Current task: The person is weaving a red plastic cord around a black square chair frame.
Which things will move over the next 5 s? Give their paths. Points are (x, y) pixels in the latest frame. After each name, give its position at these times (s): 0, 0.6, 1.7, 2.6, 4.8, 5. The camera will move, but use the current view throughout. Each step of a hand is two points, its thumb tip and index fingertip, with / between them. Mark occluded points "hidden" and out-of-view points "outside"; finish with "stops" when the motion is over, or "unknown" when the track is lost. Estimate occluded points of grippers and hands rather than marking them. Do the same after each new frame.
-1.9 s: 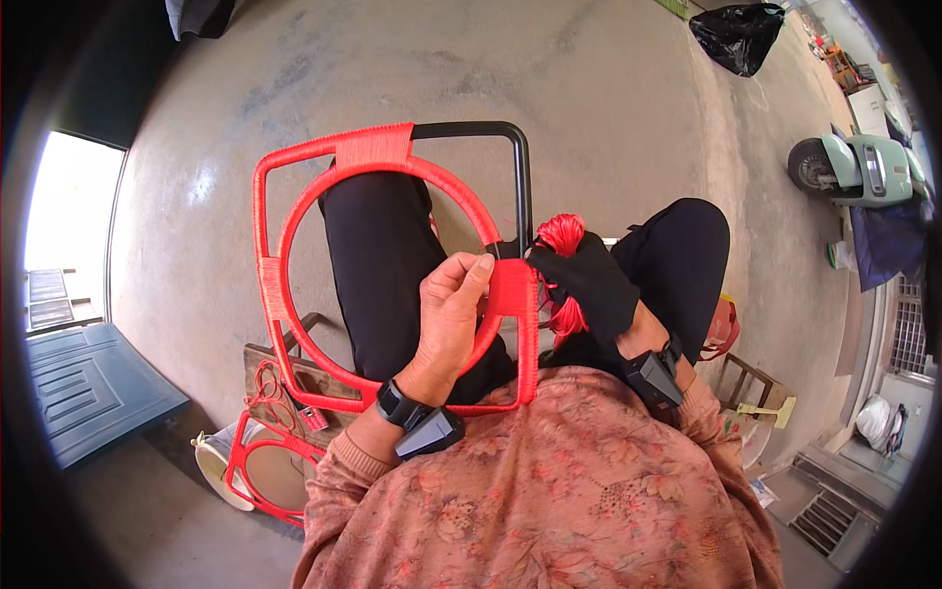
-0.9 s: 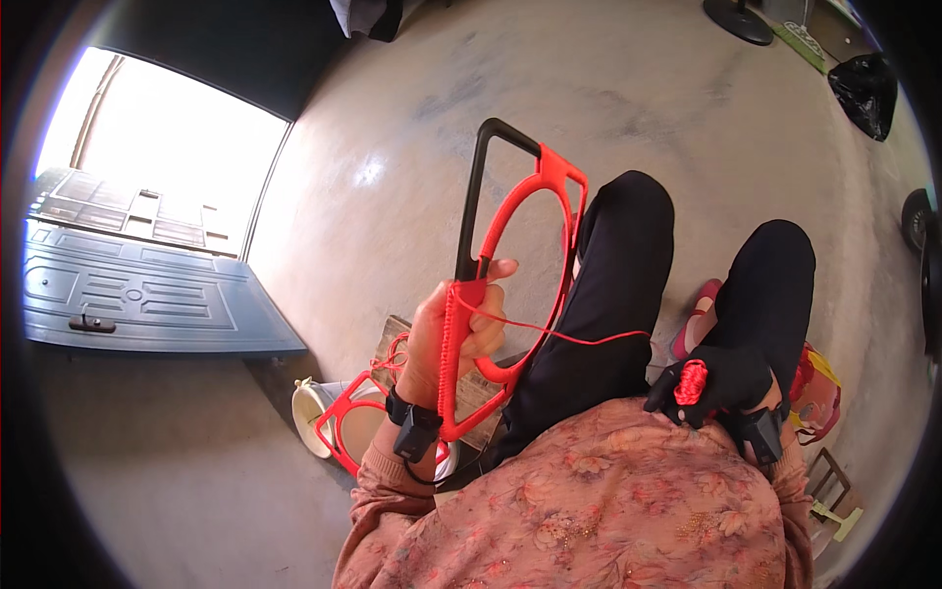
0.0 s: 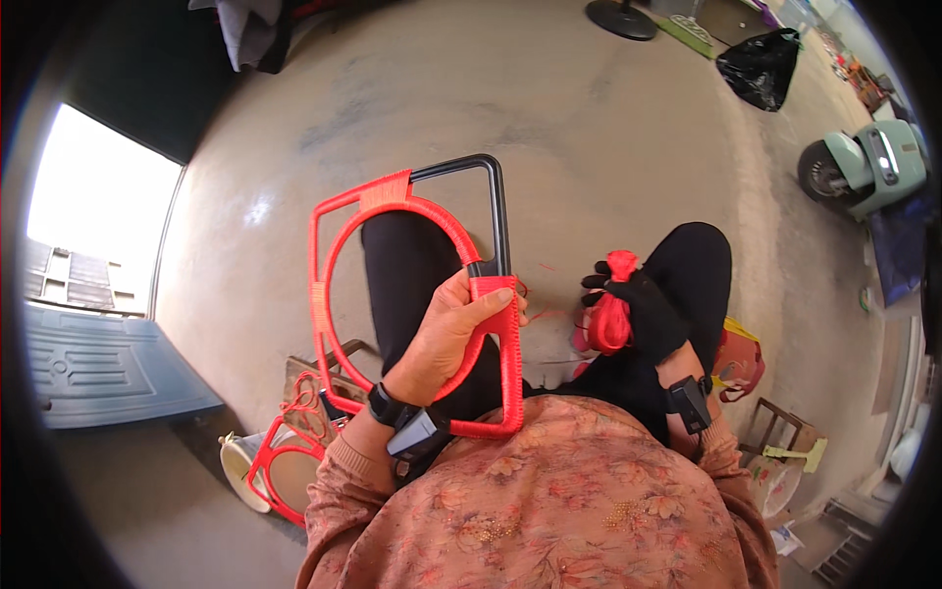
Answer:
square chair frame wrapped in red cord: (412, 297) (436, 293) (431, 293) (429, 295) (422, 288) (423, 289)
bundle of red plastic cord: (614, 303) (503, 266) (761, 299) (610, 294) (480, 266) (520, 261)
left hand: (506, 291)/(512, 279) (478, 264)/(493, 245) (511, 283)/(509, 259) (519, 282)/(521, 278) (484, 281)/(472, 261) (489, 286)/(472, 262)
right hand: (610, 278)/(596, 267) (540, 275)/(515, 249) (783, 266)/(764, 255) (594, 261)/(589, 277) (559, 256)/(559, 221) (525, 275)/(527, 234)

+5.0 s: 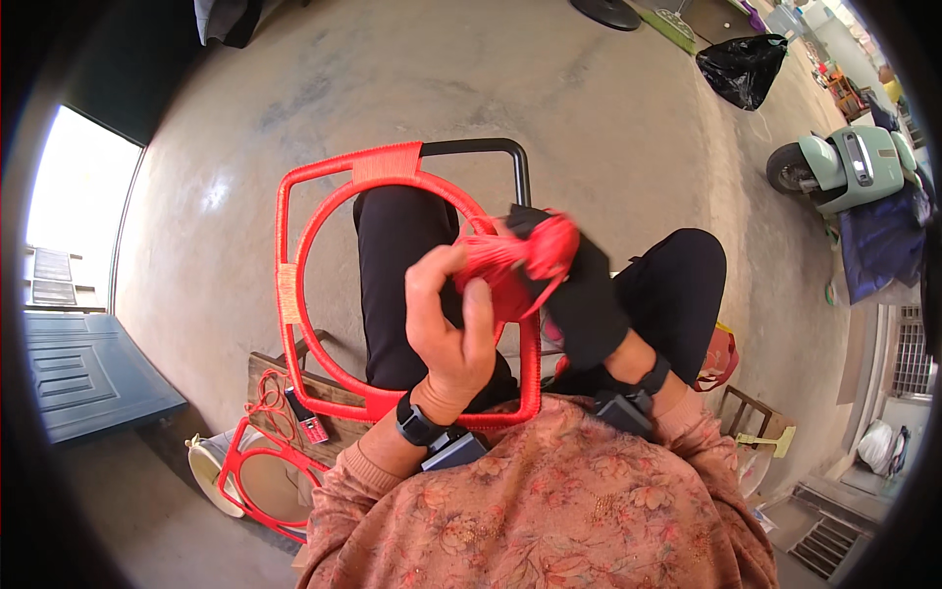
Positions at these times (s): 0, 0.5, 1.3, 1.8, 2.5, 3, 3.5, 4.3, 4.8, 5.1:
bundle of red plastic cord: (515, 253) (583, 288) (569, 308) (596, 276) (481, 270) (467, 242) (469, 240) (680, 258) (606, 269) (597, 284)
left hand: (481, 280)/(464, 254) (502, 265)/(499, 243) (490, 257)/(504, 261) (492, 255)/(534, 269) (495, 263)/(466, 230) (490, 270)/(499, 254) (495, 266)/(499, 253) (500, 263)/(508, 249) (504, 266)/(507, 260) (512, 270)/(519, 266)
right hand: (520, 269)/(523, 224) (610, 287)/(614, 267) (564, 287)/(557, 287) (612, 228)/(608, 247) (545, 239)/(534, 211) (555, 239)/(544, 236) (577, 246)/(564, 218) (689, 223)/(655, 204) (589, 249)/(582, 248) (594, 272)/(590, 285)

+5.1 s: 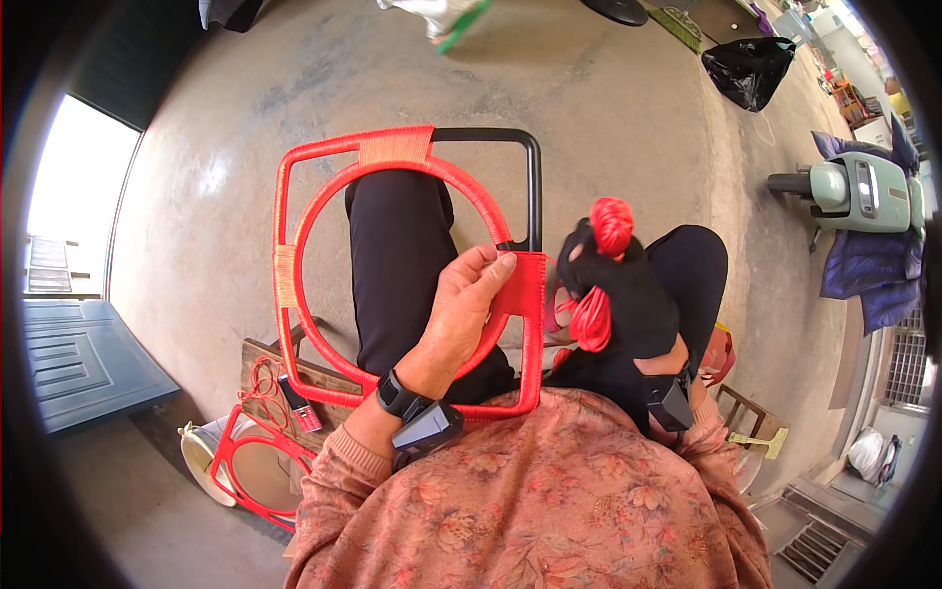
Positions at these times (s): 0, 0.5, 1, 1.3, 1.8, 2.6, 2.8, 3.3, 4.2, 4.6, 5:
bundle of red plastic cord: (601, 277) (761, 277) (483, 255) (491, 254) (696, 246) (600, 270) (604, 263) (574, 183) (455, 222) (467, 219) (608, 220)
left hand: (514, 260)/(521, 256) (533, 268)/(544, 266) (486, 256)/(490, 241) (503, 277)/(493, 247) (491, 243)/(499, 240) (496, 241)/(508, 244) (520, 255)/(539, 257) (508, 253)/(479, 216) (486, 253)/(498, 247) (486, 253)/(502, 246) (489, 247)/(500, 235)
right hand: (599, 265)/(593, 278) (782, 249)/(762, 242) (533, 251)/(551, 193) (505, 268)/(503, 230) (726, 249)/(720, 234) (611, 226)/(595, 232) (621, 215)/(611, 231) (586, 208)/(593, 181) (548, 222)/(531, 219) (558, 218)/(567, 171) (643, 217)/(630, 207)

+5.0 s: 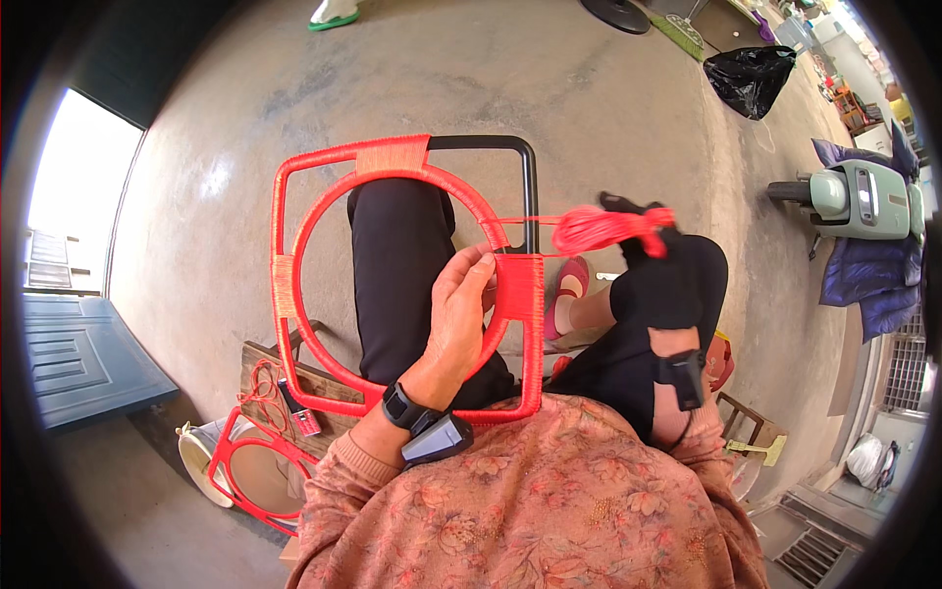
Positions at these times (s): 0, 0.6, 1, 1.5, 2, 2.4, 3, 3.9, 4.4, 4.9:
bundle of red plastic cord: (606, 230) (576, 297) (572, 298) (773, 293) (569, 279) (564, 277) (560, 278) (521, 269) (492, 262) (722, 235)
left hand: (488, 255)/(499, 244) (491, 259)/(494, 256) (507, 264)/(499, 258) (509, 270)/(499, 262) (509, 271)/(496, 262) (508, 271)/(492, 261) (502, 268)/(489, 268) (491, 264)/(501, 257) (493, 276)/(498, 260) (484, 251)/(489, 248)
right hand: (642, 227)/(629, 217) (568, 272)/(562, 276) (575, 292)/(567, 289) (792, 279)/(785, 266) (546, 268)/(551, 257) (539, 273)/(545, 263) (534, 272)/(540, 265) (514, 316)/(510, 286) (510, 277)/(508, 226) (726, 228)/(724, 222)

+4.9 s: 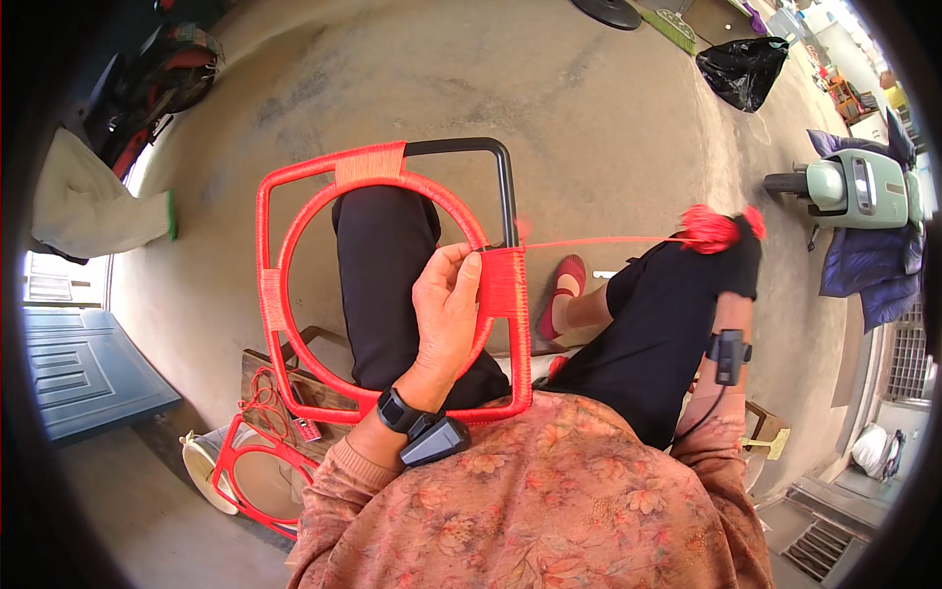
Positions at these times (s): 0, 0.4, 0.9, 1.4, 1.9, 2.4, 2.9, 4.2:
bundle of red plastic cord: (717, 230) (566, 288) (582, 264) (607, 249) (463, 220) (451, 246) (465, 247) (531, 253)
left hand: (473, 255)/(479, 251) (474, 255)/(481, 253) (477, 253)/(492, 255) (480, 255)/(493, 249) (471, 262)/(467, 244) (475, 267)/(488, 259) (473, 266)/(495, 268) (468, 251)/(493, 250)
right hand: (720, 223)/(718, 217) (564, 280)/(550, 266) (604, 218)/(597, 236) (582, 217)/(591, 219) (549, 216)/(538, 214) (516, 269)/(509, 247) (576, 220)/(570, 193) (551, 256)/(546, 237)

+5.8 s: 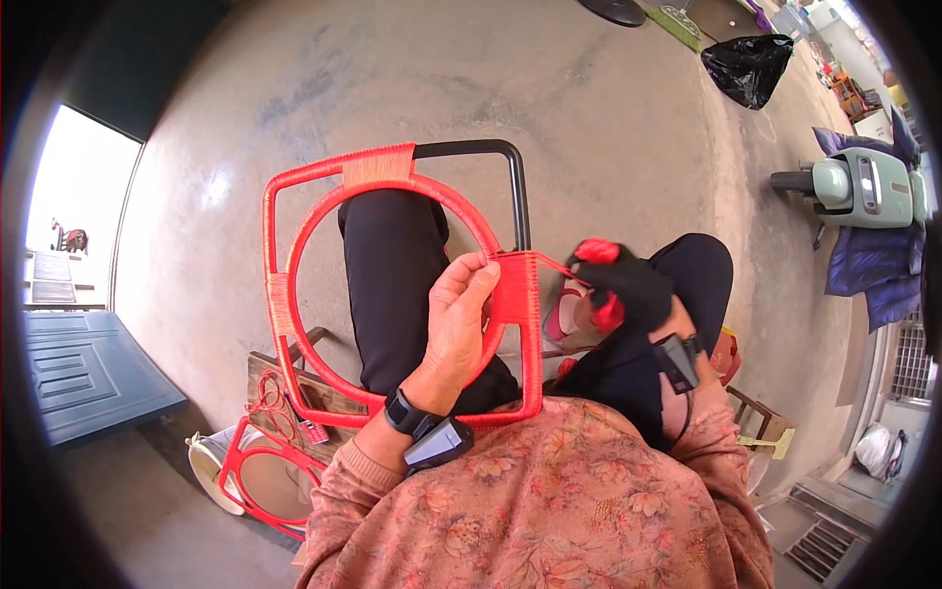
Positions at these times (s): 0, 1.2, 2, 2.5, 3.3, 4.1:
bundle of red plastic cord: (602, 283) (596, 293) (474, 267) (586, 241) (580, 268) (542, 227)
left hand: (491, 266)/(496, 261) (496, 263)/(505, 263) (470, 270)/(472, 253) (464, 262)/(460, 242) (477, 258)/(488, 257) (482, 267)/(482, 261)
right hand: (595, 258)/(578, 254) (623, 344)/(614, 317) (540, 248)/(550, 193) (578, 235)/(570, 213) (563, 259)/(563, 263) (514, 203)/(516, 207)

